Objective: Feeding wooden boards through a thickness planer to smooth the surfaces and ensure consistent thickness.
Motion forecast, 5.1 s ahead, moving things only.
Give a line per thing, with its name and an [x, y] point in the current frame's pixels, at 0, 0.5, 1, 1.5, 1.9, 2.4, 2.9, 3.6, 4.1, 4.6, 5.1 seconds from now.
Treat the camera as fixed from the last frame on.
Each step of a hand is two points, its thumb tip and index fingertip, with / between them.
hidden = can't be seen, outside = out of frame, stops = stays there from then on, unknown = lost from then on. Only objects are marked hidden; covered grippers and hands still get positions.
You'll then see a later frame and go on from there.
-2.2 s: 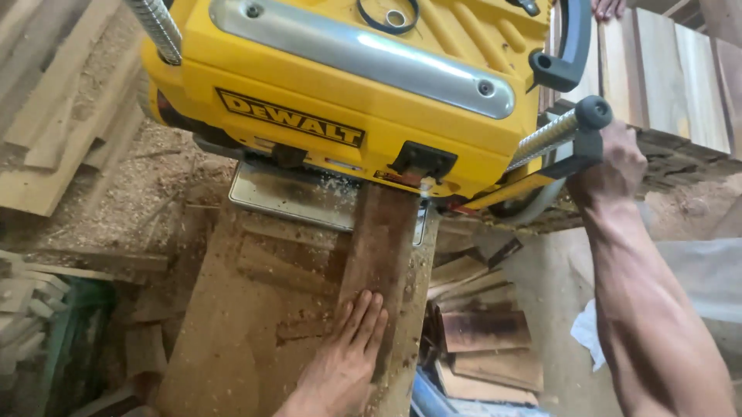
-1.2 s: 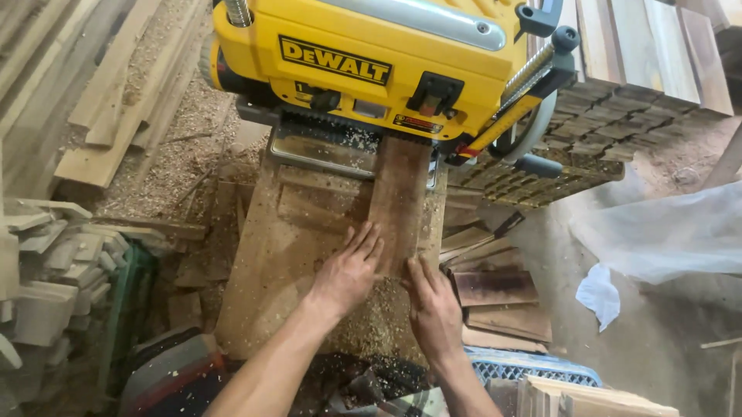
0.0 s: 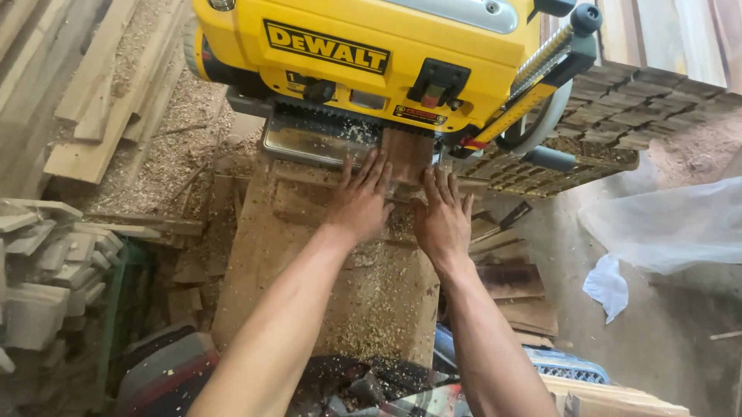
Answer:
rough brown wooden board: [632, 408] [632, 408] [632, 408] [632, 408] [632, 408] [632, 408] [632, 408] [632, 408] [632, 408] [632, 408] outside
left hand: [394, 206]/[389, 164] [383, 209]/[367, 162] [381, 214]/[366, 162] [381, 216]/[366, 164] [375, 221]/[365, 165] [373, 220]/[364, 164] [373, 220]/[364, 164] [374, 222]/[365, 166] [382, 223]/[363, 196] [544, 396]/[543, 361] outside
right hand: [411, 202]/[426, 170] [414, 213]/[431, 181] [417, 217]/[430, 181] [416, 218]/[430, 181] [419, 220]/[430, 181] [421, 221]/[430, 181] [422, 221]/[431, 180] [421, 223]/[430, 181] [455, 265]/[466, 238] outside outside

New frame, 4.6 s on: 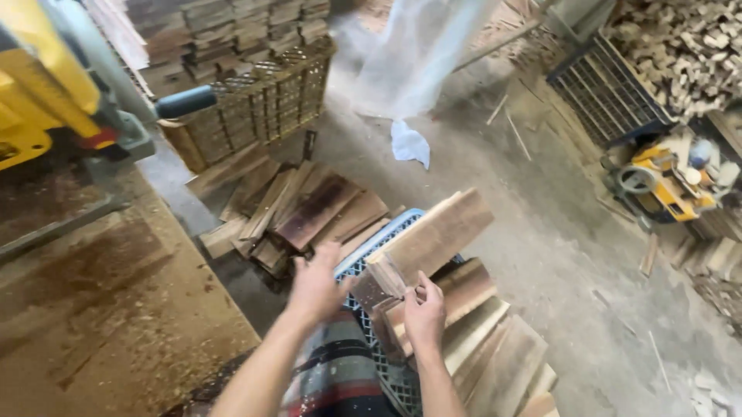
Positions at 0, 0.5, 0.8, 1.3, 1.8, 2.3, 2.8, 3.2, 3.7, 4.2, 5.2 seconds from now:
rough brown wooden board: [438, 237] [452, 242] [471, 260] [473, 256] [444, 250] [449, 248] [449, 248] [449, 249] [489, 251] [405, 241] outside
reddish board with pale edge: [454, 297] [454, 297] [454, 297] [454, 297] [450, 303] [472, 307] [500, 303] [479, 326] [479, 326] [479, 326] hidden
left hand: [351, 275]/[338, 251] [431, 292]/[412, 257] [455, 299]/[448, 282] [452, 269]/[433, 253] [399, 269]/[383, 259] [434, 327]/[427, 321] [428, 292]/[426, 284] [400, 281]/[386, 258] [469, 242]/[467, 270] [377, 270]/[386, 277] [22, 390]/[30, 387]
right hand: [410, 287]/[418, 273] [429, 293]/[430, 290] [469, 318]/[468, 310] [446, 337]/[447, 325] [417, 330]/[437, 346] [433, 344]/[434, 346] [443, 342]/[449, 337] [412, 294]/[426, 294] [500, 279]/[492, 275] [421, 283]/[411, 276] [44, 370]/[62, 346]

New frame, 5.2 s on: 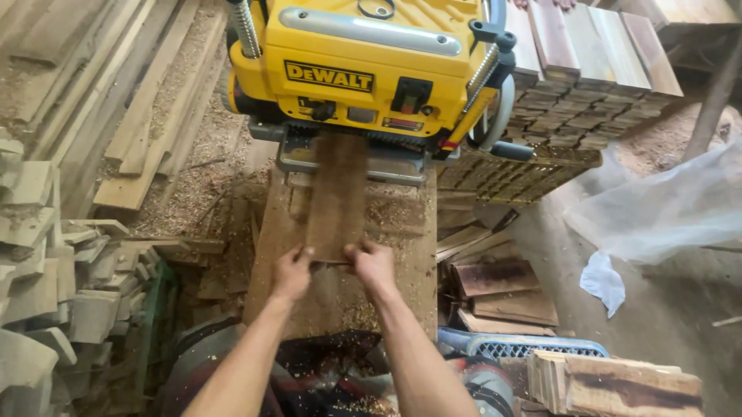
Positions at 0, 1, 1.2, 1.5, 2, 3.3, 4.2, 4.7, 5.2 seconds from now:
rough brown wooden board: [337, 197] [376, 194] [376, 192] [379, 178] [379, 167] [379, 149] hidden hidden hidden
left hand: [317, 248]/[313, 248] [354, 259]/[359, 231] [358, 254]/[363, 225] [363, 229]/[367, 208] [366, 211]/[367, 187] [359, 194]/[348, 166] [348, 202]/[347, 172] [353, 204]/[346, 171] [355, 208]/[346, 172]
right hand: [346, 246]/[352, 239] [375, 259]/[380, 229] [379, 252]/[383, 224] [381, 236]/[386, 206] [382, 213]/[386, 185] [401, 201]/[407, 167] [405, 205]/[403, 173] stops

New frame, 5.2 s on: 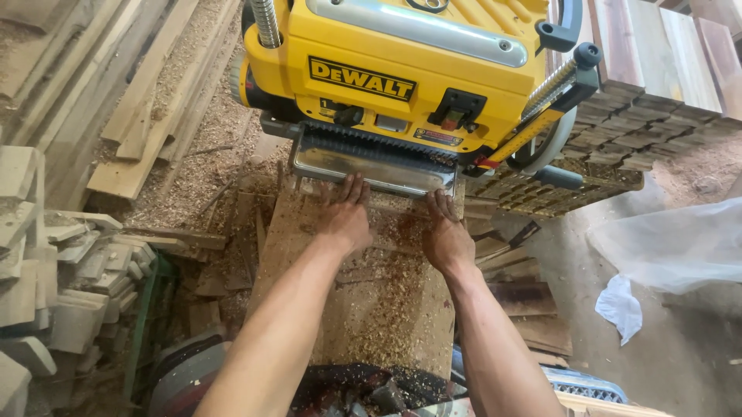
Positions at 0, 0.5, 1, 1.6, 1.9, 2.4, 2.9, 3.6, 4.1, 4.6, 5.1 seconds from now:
left hand: [372, 230]/[365, 187] [367, 233]/[364, 185] [372, 232]/[365, 186] [362, 236]/[357, 204] [364, 236]/[363, 200] [382, 238]/[369, 220] [508, 371]/[516, 325] outside outside outside outside
right hand: [424, 235]/[429, 196] [424, 236]/[430, 196] [425, 235]/[430, 195] [426, 235]/[431, 195] [425, 237]/[430, 195] [457, 295]/[466, 269] outside outside outside outside outside

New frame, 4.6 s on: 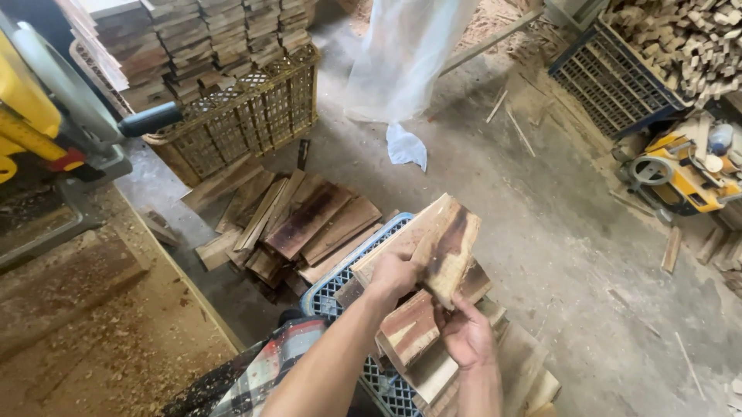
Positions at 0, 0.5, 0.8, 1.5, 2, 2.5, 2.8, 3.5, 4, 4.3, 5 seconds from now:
dark-streaked board with pale edges: [448, 253] [448, 245] [433, 274] [420, 268] [367, 247] [151, 258] [72, 291] outside outside outside [1, 288]
left hand: [424, 263]/[428, 270] [399, 281]/[403, 266] [444, 283]/[437, 283] [402, 270]/[402, 289] [339, 286]/[345, 268] [144, 324]/[130, 303] [8, 396]/[8, 406] outside [46, 367]/[1, 343] [63, 359]/[6, 322] [67, 336]/[29, 282]
right hand: [456, 294]/[451, 283] [435, 307]/[452, 297] [427, 306]/[428, 296] [435, 307]/[432, 309] [385, 303]/[385, 281] [193, 311]/[202, 278] [127, 342]/[139, 304] [41, 369]/[53, 324] [24, 346]/[44, 298] [72, 292]/[74, 255] [166, 158]/[134, 111]

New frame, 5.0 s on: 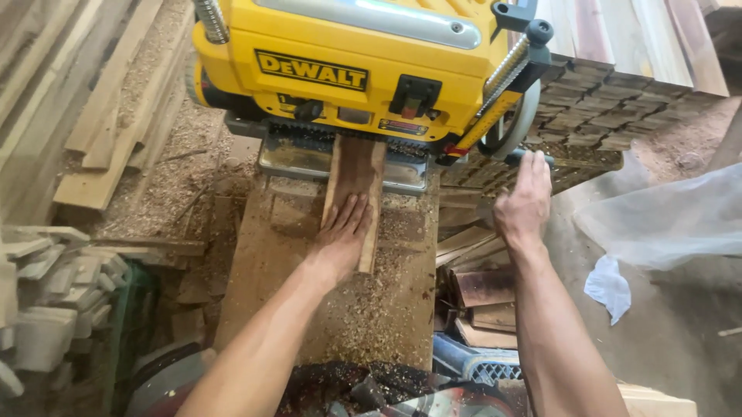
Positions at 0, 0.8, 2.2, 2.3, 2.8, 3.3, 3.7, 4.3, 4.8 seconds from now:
dark-streaked board with pale edges: [354, 202] [353, 196] [353, 196] [353, 207] [350, 200] [402, 191] [392, 207] [383, 217] [393, 184]
left hand: [351, 259]/[368, 210] [347, 250]/[370, 208] [357, 244]/[369, 212] [349, 265]/[363, 217] [326, 270]/[329, 234] [349, 274]/[367, 230] [397, 278]/[381, 237] [359, 291]/[358, 241] [371, 237]/[367, 196]
right hand: [507, 194]/[527, 153] [531, 153]/[530, 131] [477, 209]/[480, 181] [411, 239]/[424, 209] [352, 279]/[356, 249] [395, 270]/[401, 258] [426, 254]/[444, 245] [383, 302]/[418, 273] [396, 233]/[412, 218]

